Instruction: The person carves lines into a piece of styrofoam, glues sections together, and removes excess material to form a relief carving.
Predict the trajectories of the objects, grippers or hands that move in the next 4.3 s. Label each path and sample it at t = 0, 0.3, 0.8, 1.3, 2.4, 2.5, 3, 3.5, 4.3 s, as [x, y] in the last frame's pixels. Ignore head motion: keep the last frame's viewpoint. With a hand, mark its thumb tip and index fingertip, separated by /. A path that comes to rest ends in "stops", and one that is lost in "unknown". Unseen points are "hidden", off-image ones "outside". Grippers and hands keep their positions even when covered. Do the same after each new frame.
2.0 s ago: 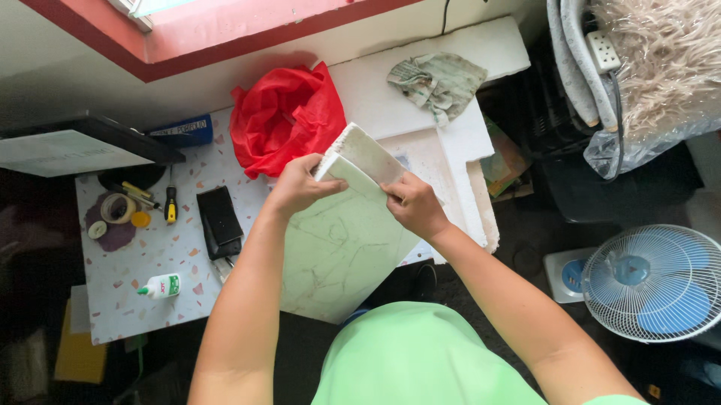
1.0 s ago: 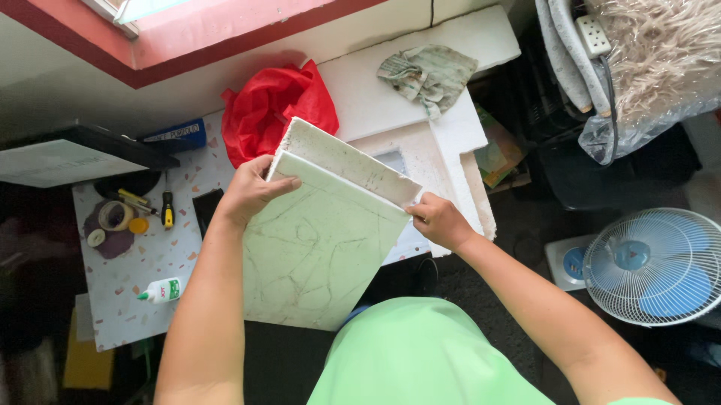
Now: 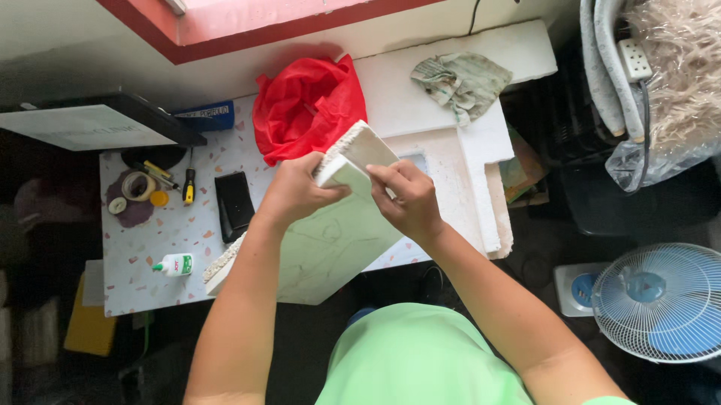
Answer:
large styrofoam board with sketched lines: [318, 234] [321, 240] [322, 239] [325, 233] [331, 235] [331, 235] [324, 239] [302, 244] [327, 256]
narrow styrofoam strip: [374, 152] [373, 153] [376, 155] [376, 148] [380, 159] [382, 160] [374, 162] [333, 153] [392, 207]
thin metal cutter blade: [410, 209] [382, 192] [385, 193] [384, 182] hidden hidden hidden [426, 219] [414, 204]
left hand: [347, 198]/[331, 174] [351, 202]/[335, 177] [354, 201]/[338, 175] [356, 198]/[340, 171] [348, 195]/[332, 172] [348, 196]/[333, 173] [329, 188]/[315, 169] [285, 181]/[271, 162] [348, 221]/[345, 196]
right hand: [377, 177]/[369, 171] [373, 178]/[363, 174] [376, 180]/[367, 177] [376, 171]/[367, 171] [411, 203]/[405, 203] [413, 207]/[408, 205] [425, 216]/[421, 216] [437, 227]/[434, 225] [398, 192]/[391, 181]

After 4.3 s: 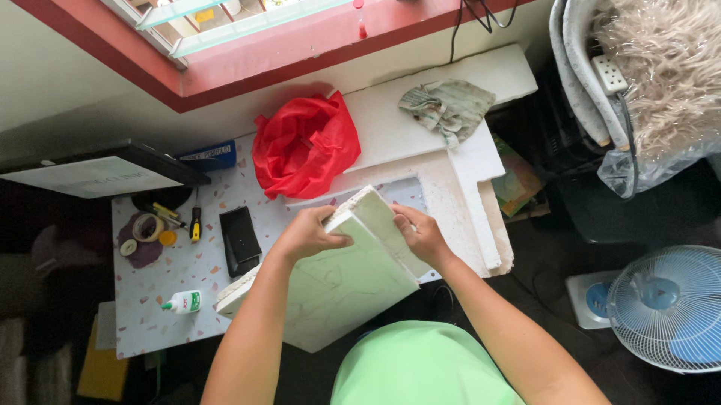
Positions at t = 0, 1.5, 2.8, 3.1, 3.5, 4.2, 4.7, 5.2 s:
large styrofoam board with sketched lines: [329, 283] [338, 285] [329, 272] [298, 273] [282, 283] [280, 292] [294, 291] [315, 305]
narrow styrofoam strip: [389, 231] [387, 224] [375, 210] [321, 202] [308, 203] [349, 206] [372, 204] [382, 222]
thin metal cutter blade: [410, 226] hidden hidden [396, 246] [391, 247] [401, 235] [419, 205] [403, 240]
left hand: [346, 248]/[342, 223] [352, 251]/[349, 207] [335, 255]/[330, 213] [303, 251]/[282, 213] [301, 256]/[275, 222] [351, 260]/[337, 223] [370, 257]/[353, 230] [380, 271]/[374, 253]
right hand: [393, 216]/[386, 206] [384, 190]/[388, 213] [395, 182]/[389, 186] [419, 231]/[417, 230] [398, 248]/[401, 246] [409, 242]/[410, 244] [421, 219]/[424, 207] [409, 247]/[406, 241]

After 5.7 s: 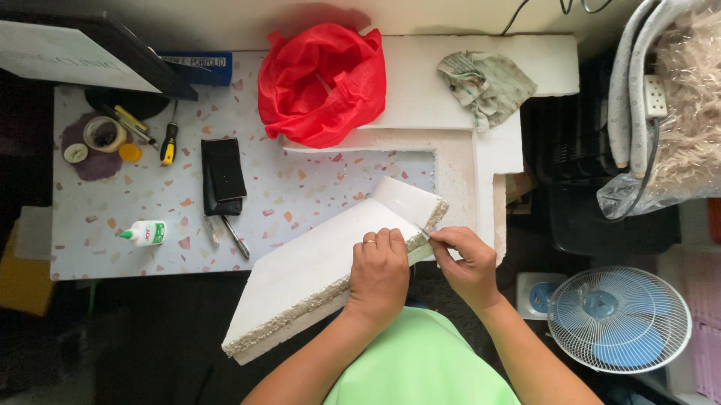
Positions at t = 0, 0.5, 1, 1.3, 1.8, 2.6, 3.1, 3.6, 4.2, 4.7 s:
large styrofoam board with sketched lines: [313, 277] [316, 276] [314, 273] [314, 270] [315, 268] [316, 260] [313, 254] [313, 256] [313, 252] [310, 249]
narrow styrofoam strip: [409, 202] [411, 204] [410, 202] [410, 201] [409, 198] [408, 197] [405, 194] [404, 196] [404, 191] [403, 183]
thin metal cutter blade: [425, 233] [428, 237] [429, 237] [422, 229] [431, 225] [409, 224] [403, 218] [402, 224] [390, 208] [401, 206]
left hand: [390, 244]/[392, 235] [390, 245]/[394, 236] [389, 245]/[393, 232] [389, 246]/[392, 231] [445, 256]/[425, 224] [425, 259]/[438, 235] [427, 256]/[438, 238] [429, 255]/[438, 236] [428, 248]/[439, 229] [422, 239]/[433, 216]
right hand: [433, 239]/[432, 237] [432, 242]/[432, 243] [432, 242]/[429, 245] [430, 237]/[427, 241] [429, 241]/[425, 242] [430, 255]/[434, 248] [434, 250]/[440, 261] [444, 248]/[443, 265] [432, 238]/[434, 245] [422, 214]/[421, 215]

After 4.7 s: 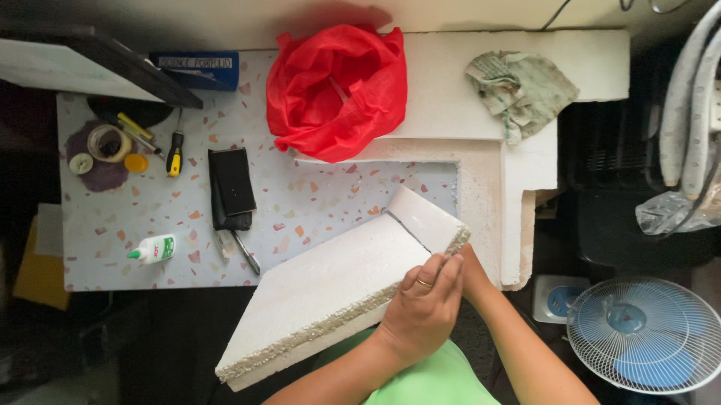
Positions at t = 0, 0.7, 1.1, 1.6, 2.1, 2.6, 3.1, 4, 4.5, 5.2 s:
large styrofoam board with sketched lines: [324, 295] [344, 299] [342, 304] [335, 297] [315, 297] [347, 263] [405, 270] [464, 357] outside outside
narrow styrofoam strip: [428, 219] [526, 195] [505, 194] [467, 120] stops
thin metal cutter blade: [424, 239] [440, 236] [446, 240] [446, 240] hidden hidden hidden hidden hidden hidden
left hand: [449, 288]/[462, 262] [467, 288]/[469, 274] [467, 286]/[465, 276] [460, 283]/[462, 272] [448, 266]/[463, 236] [346, 268]/[341, 215] [386, 257]/[384, 188] [412, 332]/[417, 278] outside/[495, 364] outside
right hand: [445, 239]/[444, 238] [438, 237]/[435, 228] [509, 199]/[491, 176] [472, 154]/[478, 121] [414, 261]/[397, 219] [419, 251]/[410, 208] [499, 245]/[491, 234] [606, 377]/[563, 359] outside outside

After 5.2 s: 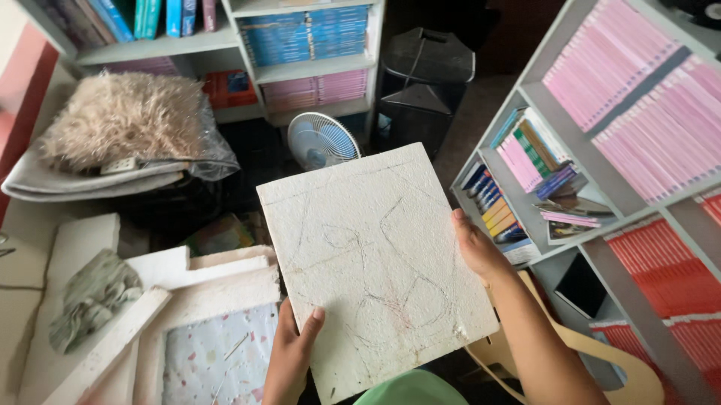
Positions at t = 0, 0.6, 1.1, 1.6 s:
large styrofoam board with sketched lines: [375, 270] [308, 285] [284, 307] [263, 328]
left hand: [318, 309]/[310, 288] [267, 349]/[253, 329] unknown
right hand: [459, 212]/[452, 214] [401, 230]/[387, 235] [334, 259]/[346, 276] [360, 260]/[362, 272]

